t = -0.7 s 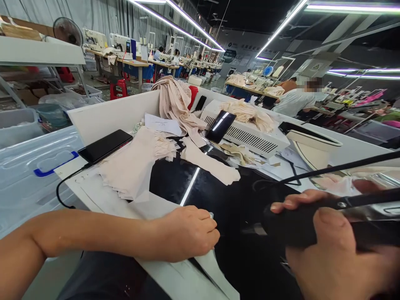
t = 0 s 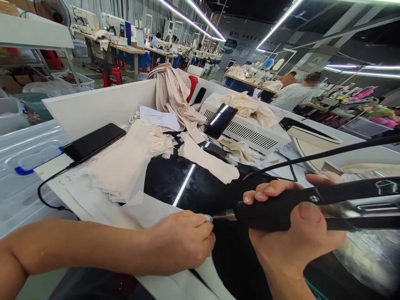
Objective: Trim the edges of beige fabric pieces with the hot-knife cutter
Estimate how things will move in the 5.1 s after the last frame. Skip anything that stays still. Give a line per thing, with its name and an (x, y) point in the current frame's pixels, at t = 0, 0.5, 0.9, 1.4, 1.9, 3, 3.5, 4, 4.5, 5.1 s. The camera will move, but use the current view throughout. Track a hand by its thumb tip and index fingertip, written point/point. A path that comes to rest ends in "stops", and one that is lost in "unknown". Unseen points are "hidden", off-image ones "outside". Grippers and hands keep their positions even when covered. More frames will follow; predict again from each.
thin off-white fabric piece: (175, 277) (156, 213) (154, 213) (153, 214) (152, 213) (152, 211) (136, 200) (156, 200) stops
black corded hot-knife cutter: (331, 207) (330, 207) (330, 207) (335, 207) (327, 206) (316, 204) (365, 249) (383, 262) stops
left hand: (207, 241)/(204, 243) (207, 248)/(202, 236) (207, 243)/(202, 231) (207, 244)/(201, 231) (200, 244)/(201, 235) (204, 241)/(201, 230) (183, 219)/(183, 213) (196, 253)/(201, 243) (195, 254)/(197, 237) (199, 255)/(202, 238)
right hand: (274, 186)/(300, 178) (268, 184)/(293, 181) (275, 188)/(291, 178) (280, 186)/(301, 179) (274, 189)/(293, 180) (263, 185)/(281, 182) (302, 217)/(320, 205) (313, 228)/(323, 216) (313, 230)/(318, 214) (309, 230)/(317, 216)

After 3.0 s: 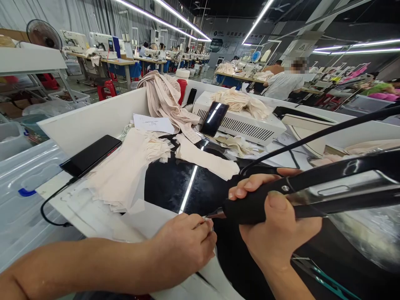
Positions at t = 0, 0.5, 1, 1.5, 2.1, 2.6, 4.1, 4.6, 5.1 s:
thin off-white fabric piece: (157, 218) (140, 209) (159, 206) (158, 205) (159, 205) (159, 205) (159, 198) stops
black corded hot-knife cutter: (311, 192) (364, 232) (384, 244) (384, 242) (383, 241) (397, 259) (362, 254) (360, 255) (358, 257)
left hand: (213, 244)/(209, 232) (189, 222)/(188, 216) (206, 257)/(210, 246) (205, 258)/(206, 239) (209, 259)/(210, 240) (209, 258)/(208, 239) (189, 224)/(190, 233) (188, 227)/(192, 234) (186, 228)/(193, 237)
right hand: (257, 179)/(276, 173) (298, 206)/(316, 192) (309, 216)/(321, 202) (309, 218)/(317, 202) (305, 218)/(316, 204) (314, 230)/(324, 211) (282, 220)/(319, 208) (293, 223)/(317, 210) (297, 228)/(316, 212)

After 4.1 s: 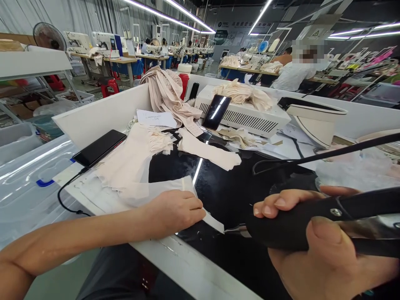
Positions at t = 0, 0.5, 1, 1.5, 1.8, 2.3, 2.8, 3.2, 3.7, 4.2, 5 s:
thin off-white fabric piece: (164, 188) (163, 189) (163, 190) (161, 195) (163, 196) (162, 194) (163, 192) (163, 192) (164, 191) (193, 212) (173, 227)
black corded hot-knife cutter: (347, 222) (346, 224) (345, 226) (343, 219) (347, 218) (347, 219) (340, 223) (350, 226) (351, 226) (375, 185) (338, 186)
left hand: (192, 212)/(194, 220) (191, 215)/(195, 221) (189, 216)/(196, 224) (191, 222)/(198, 229) (195, 225)/(202, 232) (190, 222)/(198, 229) (192, 219)/(200, 225) (192, 220)/(199, 225) (196, 221)/(202, 222) (181, 217)/(183, 224) (197, 226)/(210, 209)
right hand: (275, 196)/(313, 188) (285, 199)/(311, 190) (289, 203)/(311, 192) (280, 192)/(312, 184) (279, 193)/(307, 183) (281, 191)/(315, 186) (282, 201)/(304, 187) (288, 197)/(309, 188) (293, 199)/(314, 190) (297, 170)/(309, 174) (280, 178)/(279, 173)

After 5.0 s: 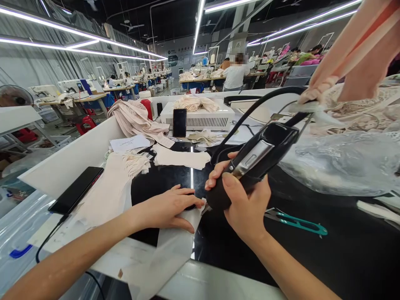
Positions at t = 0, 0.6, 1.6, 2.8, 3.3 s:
thin off-white fabric piece: (172, 246) (171, 248) (174, 252) (183, 253) (182, 260)
black corded hot-knife cutter: (253, 160) (251, 160) (255, 159) (244, 181) (255, 176)
left hand: (194, 235)/(201, 212) (192, 236)/(199, 214) (197, 234)/(205, 215) (203, 229)/(212, 213) (180, 225)/(188, 234)
right hand: (217, 167)/(225, 162) (213, 168)/(222, 164) (214, 167)/(229, 159) (211, 178)/(228, 167) (222, 175)/(235, 160)

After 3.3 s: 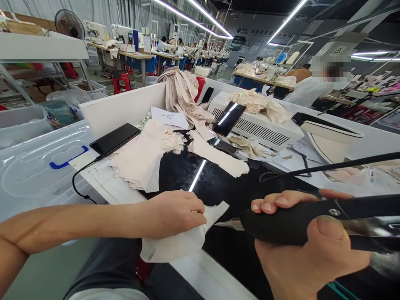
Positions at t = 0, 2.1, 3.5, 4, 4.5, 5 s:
thin off-white fabric piece: (181, 240) (181, 225) (182, 224) (181, 225) (181, 227) (181, 228)
black corded hot-knife cutter: (344, 223) hidden (322, 179) (339, 185) (336, 188) (335, 192)
left hand: (190, 213)/(194, 223) (192, 202)/(197, 205) (193, 204)/(195, 207) (191, 205)/(195, 208) (193, 214)/(197, 215) (191, 214)/(200, 218)

